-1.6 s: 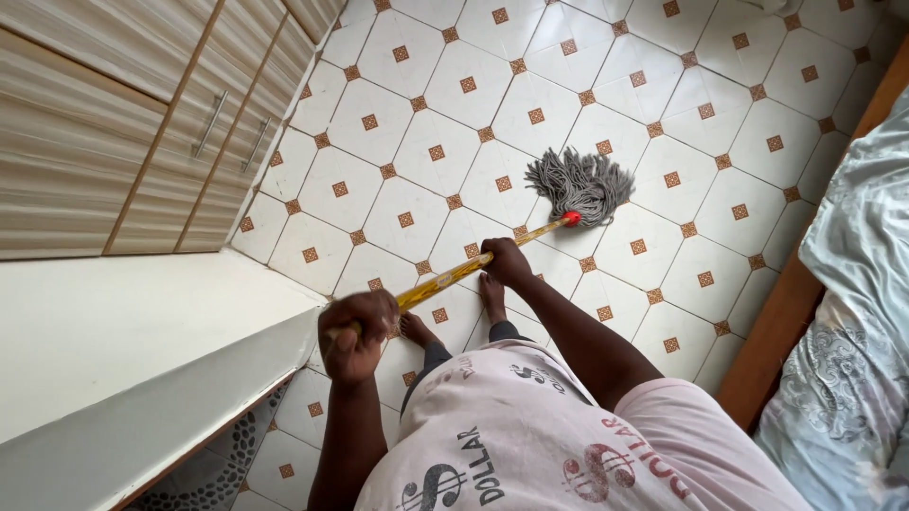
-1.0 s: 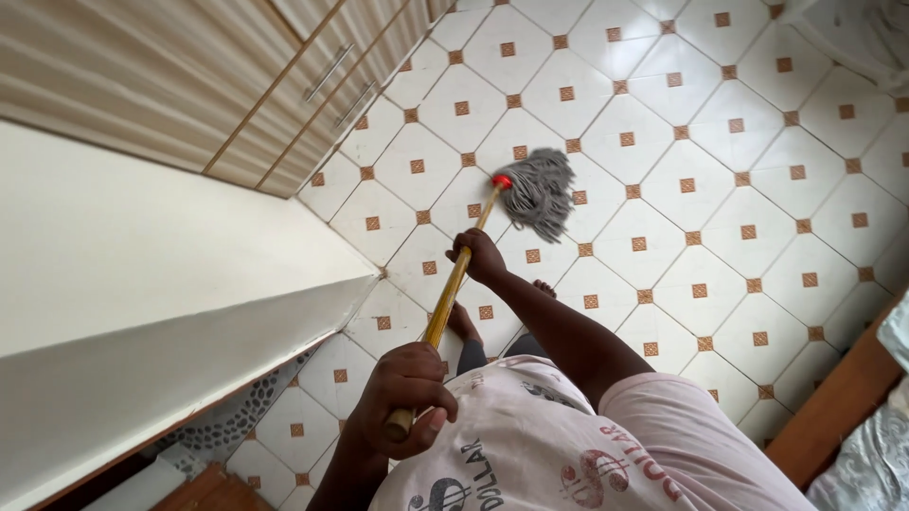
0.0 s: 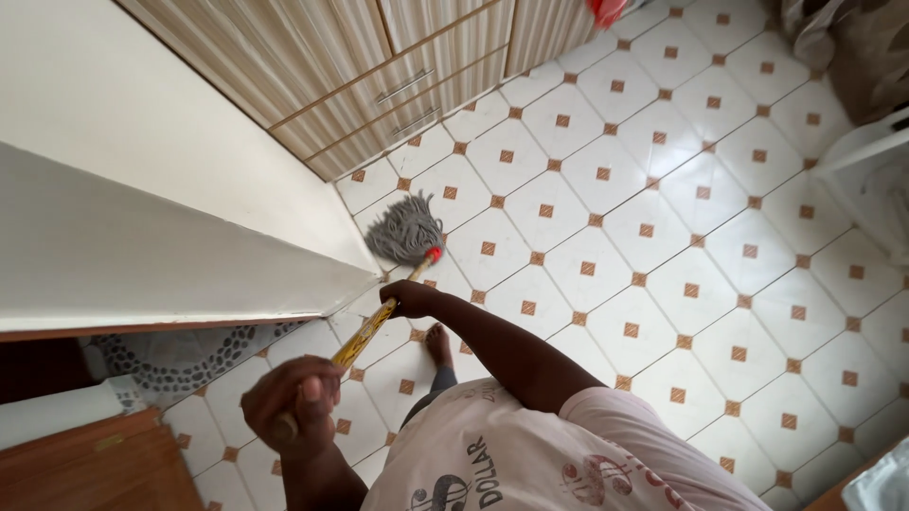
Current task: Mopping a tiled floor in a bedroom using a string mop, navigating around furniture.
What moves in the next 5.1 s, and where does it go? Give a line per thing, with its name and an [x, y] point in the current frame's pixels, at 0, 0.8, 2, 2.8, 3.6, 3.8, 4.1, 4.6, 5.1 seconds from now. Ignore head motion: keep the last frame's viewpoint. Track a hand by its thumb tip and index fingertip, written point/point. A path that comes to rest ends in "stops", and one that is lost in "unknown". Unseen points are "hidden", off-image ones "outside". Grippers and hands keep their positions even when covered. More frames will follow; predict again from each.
grey string mop with yellow handle: [433, 255] [674, 321] [478, 369] [462, 451] [652, 443] [670, 468] [635, 501] [481, 494] outside
left hand: [312, 376]/[340, 372] [560, 348]/[557, 359] outside outside outside outside outside outside outside
right hand: [386, 317]/[390, 307] [570, 314]/[578, 313] [431, 362]/[442, 361] [414, 423]/[421, 416] [564, 416]/[567, 418] [568, 429]/[580, 434] [538, 452]/[541, 452] [424, 456]/[428, 456] [355, 494]/[355, 486]

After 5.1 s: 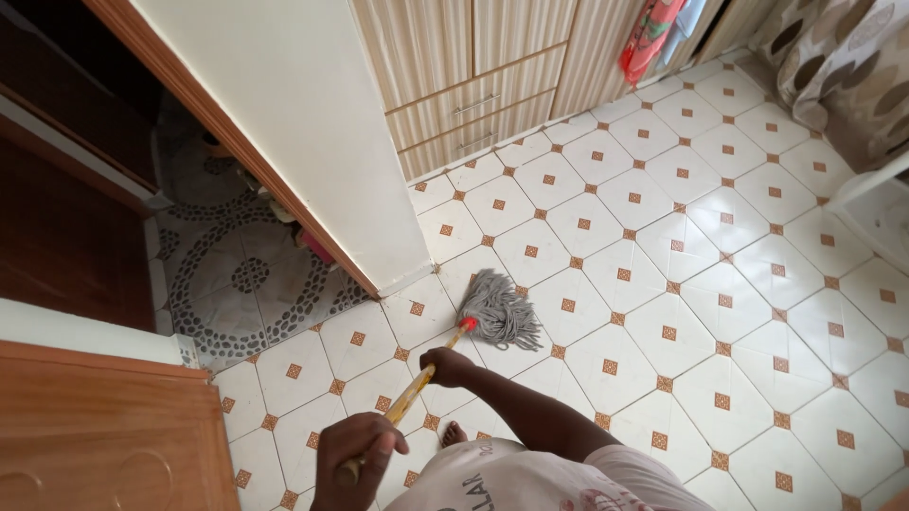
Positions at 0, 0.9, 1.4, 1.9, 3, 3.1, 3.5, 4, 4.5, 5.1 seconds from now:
grey string mop with yellow handle: [469, 324] [688, 418] [767, 487] [631, 454] [492, 446] [519, 459] outside outside outside [475, 435]
left hand: [388, 431]/[401, 453] [570, 387]/[578, 417] [635, 446]/[626, 480] [498, 500]/outside outside outside outside outside outside outside
right hand: [424, 381]/[426, 373] [573, 402]/[576, 391] [627, 448]/[636, 451] [538, 436]/[537, 436] [423, 445]/[434, 437] [442, 450]/[452, 441] [531, 467]/[537, 462] outside outside [415, 445]/[425, 448]

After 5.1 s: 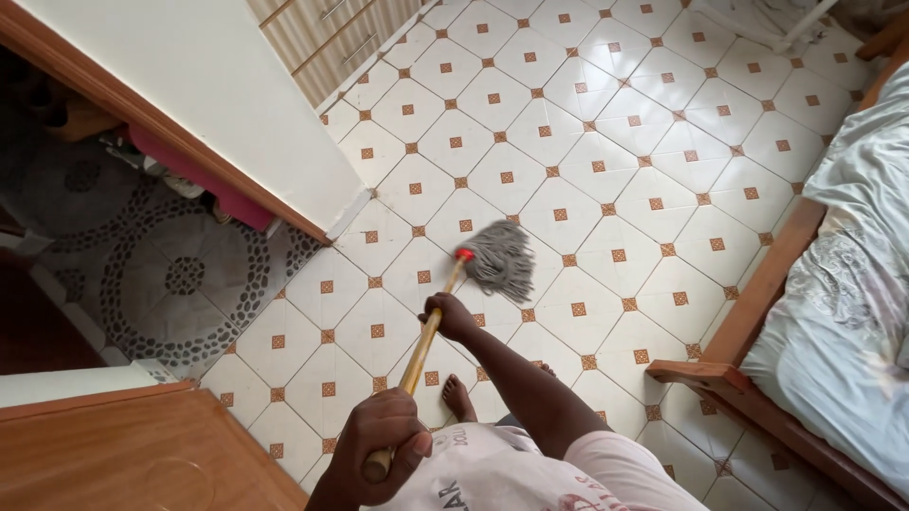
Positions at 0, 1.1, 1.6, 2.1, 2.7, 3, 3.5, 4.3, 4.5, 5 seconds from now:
grey string mop with yellow handle: [464, 255] [632, 320] [691, 369] [590, 386] [509, 264] [468, 183] [352, 178] [402, 210] [425, 226] [367, 243]
left hand: [427, 434]/[415, 454] [503, 405]/[513, 431] [564, 441]/[563, 472] [497, 490]/[473, 506] [479, 436]/[447, 423] [453, 328]/[422, 328] [349, 220]/[334, 243] [243, 194]/[252, 216] [271, 188]/[289, 221] [180, 238]/[184, 272]
right hand: [418, 318]/[428, 316] [526, 348]/[527, 339] [566, 384]/[568, 375] [499, 395]/[500, 389] [483, 302]/[488, 306] [451, 256]/[453, 253] [356, 260]/[355, 254] [381, 255]/[384, 247] [418, 261]/[420, 250] [379, 280]/[378, 276]

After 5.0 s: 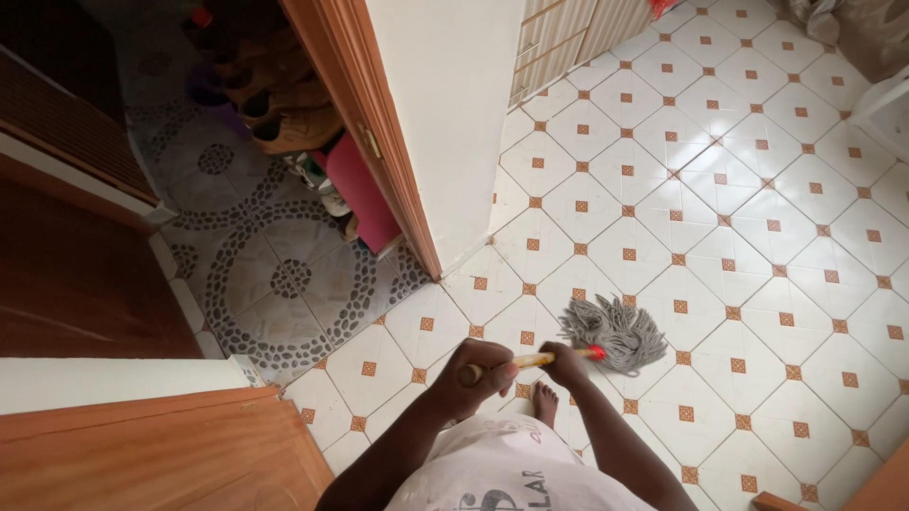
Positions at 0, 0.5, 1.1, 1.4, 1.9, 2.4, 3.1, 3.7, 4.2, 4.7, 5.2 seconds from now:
grey string mop with yellow handle: [595, 352] [482, 346] [586, 446] [651, 473] outside [545, 484] [413, 477] outside outside outside [634, 445]
left hand: [516, 364]/[498, 393] [451, 430]/[422, 456] [502, 485]/outside outside outside outside outside outside outside outside outside
right hand: [539, 360]/[538, 355] [466, 360]/[459, 358] [518, 421]/[518, 405] [574, 437]/[577, 426] [606, 484]/[609, 485] [498, 452]/[506, 453] [382, 467]/[379, 451] [522, 490]/[527, 472] outside outside [548, 427]/[546, 421]

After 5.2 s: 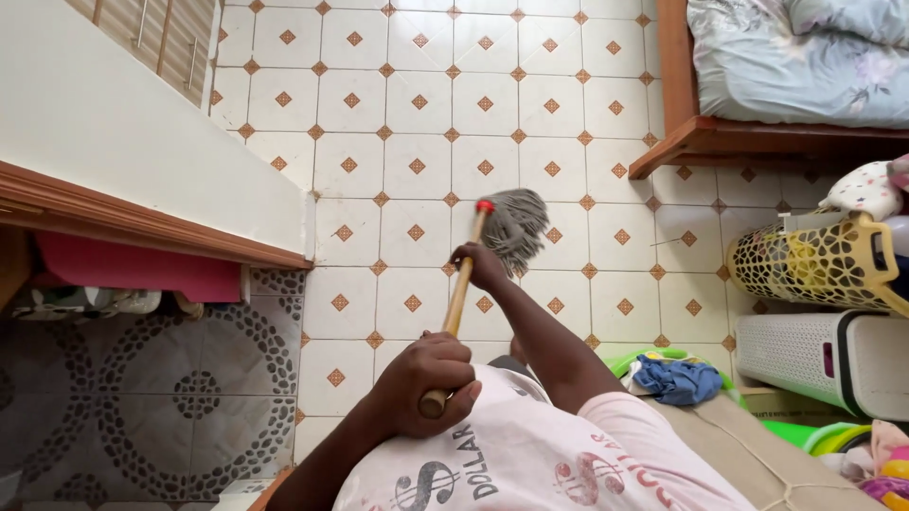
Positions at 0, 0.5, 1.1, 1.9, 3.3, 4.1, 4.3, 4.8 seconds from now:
grey string mop with yellow handle: [484, 207] [436, 245] [549, 156] [722, 186] [675, 23] outside outside outside
left hand: [474, 382]/[445, 394] [264, 398]/[283, 409] [541, 278]/[527, 300] [675, 218]/[646, 247] outside/[652, 0] outside outside outside
right hand: [455, 263]/[450, 262] [386, 302]/[384, 301] [495, 226]/[490, 229] [606, 224]/[608, 221] [573, 104]/[579, 111] [633, 18]/[637, 24] outside/[643, 6] outside

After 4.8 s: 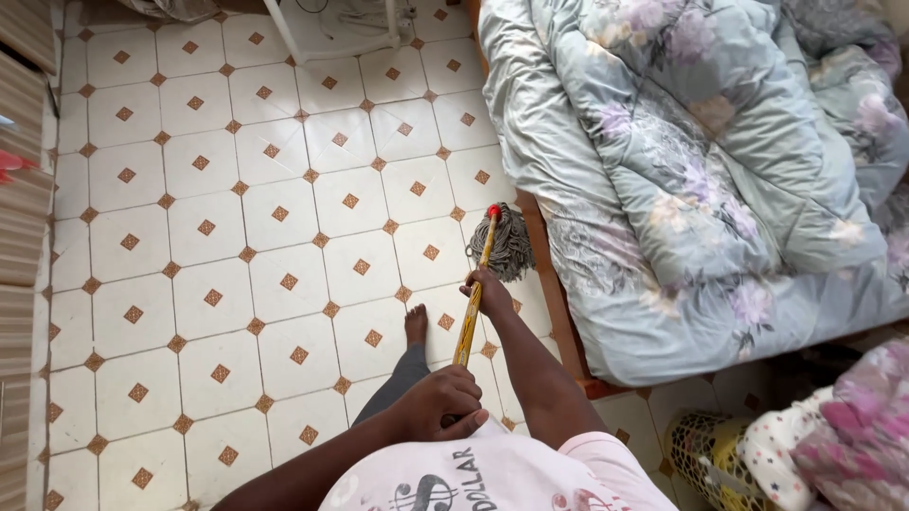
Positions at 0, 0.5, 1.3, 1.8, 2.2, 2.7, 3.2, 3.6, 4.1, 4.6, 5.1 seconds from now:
grey string mop with yellow handle: [493, 213] [467, 109] outside outside outside outside outside outside outside outside [216, 18]
left hand: [490, 413]/[447, 419] [472, 246]/[433, 251] [511, 37]/[476, 48] outside outside outside outside outside outside outside outside/[98, 28]
right hand: [459, 287]/[469, 288] [446, 200]/[454, 204] [451, 92]/[456, 93] [436, 33]/[440, 35] outside outside [401, 7]/[410, 6] [408, 51]/[416, 49] [396, 97]/[397, 88] [322, 102]/[333, 102] [246, 142]/[258, 136]

